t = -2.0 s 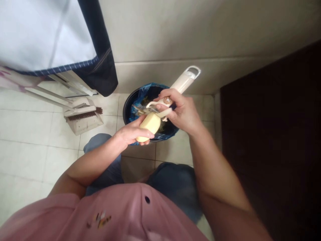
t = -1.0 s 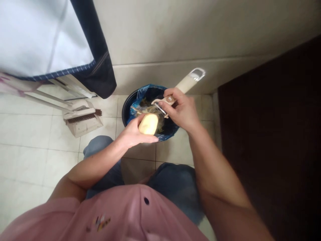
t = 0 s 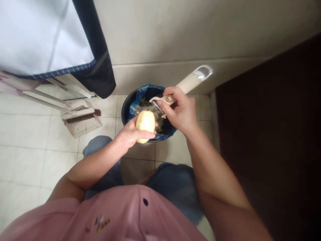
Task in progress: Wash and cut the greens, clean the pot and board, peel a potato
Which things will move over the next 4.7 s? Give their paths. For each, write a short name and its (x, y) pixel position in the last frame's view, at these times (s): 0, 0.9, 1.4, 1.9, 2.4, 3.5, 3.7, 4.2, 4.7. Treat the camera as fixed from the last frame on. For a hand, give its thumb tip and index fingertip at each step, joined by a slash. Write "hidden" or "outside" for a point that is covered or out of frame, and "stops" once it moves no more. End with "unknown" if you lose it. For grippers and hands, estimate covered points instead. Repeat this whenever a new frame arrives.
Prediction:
cream vegetable peeler: (182, 88) (176, 90) (174, 97) (184, 89) (180, 89) (176, 90) (171, 90) (161, 98) (168, 95)
long oval potato: (145, 126) (153, 127) (151, 121) (147, 126) (148, 122) (147, 127) (148, 128) (144, 129) (145, 126)
left hand: (158, 136)/(153, 119) (157, 142)/(156, 121) (160, 127)/(150, 110) (158, 131)/(155, 122) (153, 132)/(149, 119) (159, 131)/(154, 119) (158, 135)/(153, 118) (142, 108)/(155, 118) (147, 106)/(153, 113)
right hand: (156, 100)/(159, 97) (154, 109)/(159, 104) (165, 97)/(161, 95) (161, 100)/(163, 95) (154, 107)/(156, 100) (152, 109)/(152, 103) (150, 110)/(152, 106) (143, 119)/(143, 114) (157, 107)/(157, 102)

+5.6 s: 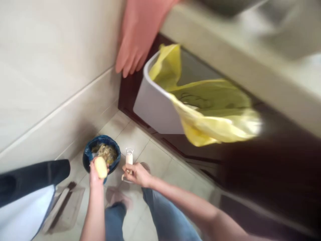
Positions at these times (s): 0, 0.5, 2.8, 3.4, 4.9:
cream vegetable peeler: (129, 164) outside hidden hidden outside
long oval potato: (101, 167) (95, 189) hidden hidden hidden
left hand: (95, 160)/(99, 157) (86, 177)/(103, 168) unknown
right hand: (126, 176)/(125, 175) outside unknown

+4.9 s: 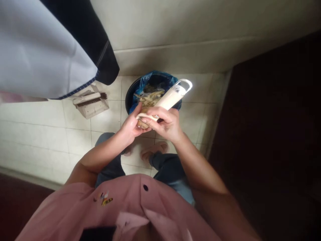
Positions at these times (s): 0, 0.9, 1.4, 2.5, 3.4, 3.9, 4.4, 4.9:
cream vegetable peeler: (167, 102) (174, 98) (161, 102) (163, 99) (163, 99) (146, 110) (164, 100) (154, 103)
small round potato: (144, 120) (142, 124) (141, 128) (139, 125) (138, 124) (137, 127) stops
left hand: (141, 103)/(149, 111) (137, 109)/(145, 116) (139, 113)/(147, 119) (134, 111)/(143, 116) (133, 110)/(144, 118) (137, 114)/(145, 120) stops
right hand: (142, 120)/(144, 116) (148, 111)/(152, 110) (144, 116)/(146, 114) (144, 114)/(150, 113) (146, 113)/(149, 112) (133, 126)/(137, 122) (145, 113)/(148, 112) (138, 117)/(143, 115)

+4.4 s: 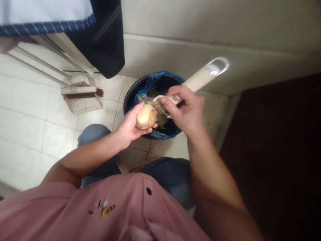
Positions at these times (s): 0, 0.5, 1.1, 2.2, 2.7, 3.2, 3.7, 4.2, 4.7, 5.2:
cream vegetable peeler: (190, 85) (174, 89) (169, 93) (168, 95) (183, 89) (167, 97) (173, 93) (192, 88) (176, 89) (186, 90)
small round potato: (146, 116) (147, 119) (144, 119) (151, 120) (147, 118) (150, 118) (148, 122) (149, 120) stops
right hand: (160, 100)/(162, 101) (151, 104)/(156, 104) (146, 115)/(151, 113) (155, 107)/(159, 106) (156, 105)/(160, 107) (156, 107)/(159, 106) (150, 110)/(154, 110) (165, 100)/(166, 102) (153, 105)/(156, 105) (159, 106)/(162, 108)

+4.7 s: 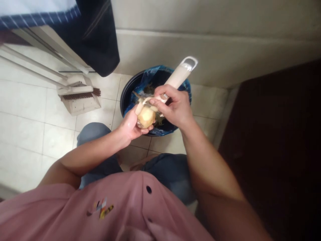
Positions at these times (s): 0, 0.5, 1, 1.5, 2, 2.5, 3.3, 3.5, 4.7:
cream vegetable peeler: (171, 84) (180, 84) (168, 90) (166, 88) (181, 83) (174, 85) (180, 81) (185, 80) (186, 77)
left hand: (144, 98)/(157, 110) (143, 98)/(154, 108) (145, 95)/(158, 109) (146, 103)/(154, 108) (162, 114)/(155, 104) (159, 128)/(154, 110) (150, 125)/(151, 113) (148, 124)/(152, 109) (154, 126)/(152, 111)
right hand: (149, 101)/(152, 101) (154, 101)/(157, 104) (155, 102)/(158, 101) (143, 108)/(148, 107) (160, 95)/(162, 96) (154, 97)/(159, 97) (152, 100)/(157, 102) (157, 95)/(163, 96) (156, 96)/(161, 97)

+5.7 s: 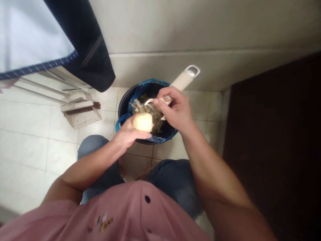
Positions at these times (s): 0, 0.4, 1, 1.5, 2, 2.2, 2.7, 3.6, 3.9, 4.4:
cream vegetable peeler: (175, 88) (164, 104) (174, 92) (165, 97) (167, 96) (178, 91) (171, 98) (165, 95) (168, 95) (170, 93)
small round potato: (143, 123) (142, 113) (143, 119) (145, 123) (142, 125) (141, 123) (142, 118) (143, 124) (145, 126) (146, 127)
left hand: (154, 136)/(149, 118) (154, 126)/(141, 103) (157, 126)/(145, 115) (153, 132)/(147, 120) (150, 126)/(145, 117) (149, 125)/(145, 117) (151, 117)/(140, 110) (151, 133)/(148, 120) (152, 136)/(150, 120) (152, 139)/(150, 122)
right hand: (150, 101)/(156, 102) (159, 90)/(155, 94) (152, 103)/(155, 101) (150, 107)/(152, 105) (149, 108)/(152, 107) (153, 104)/(156, 103) (159, 97)/(156, 98) (150, 109)/(153, 108) stops

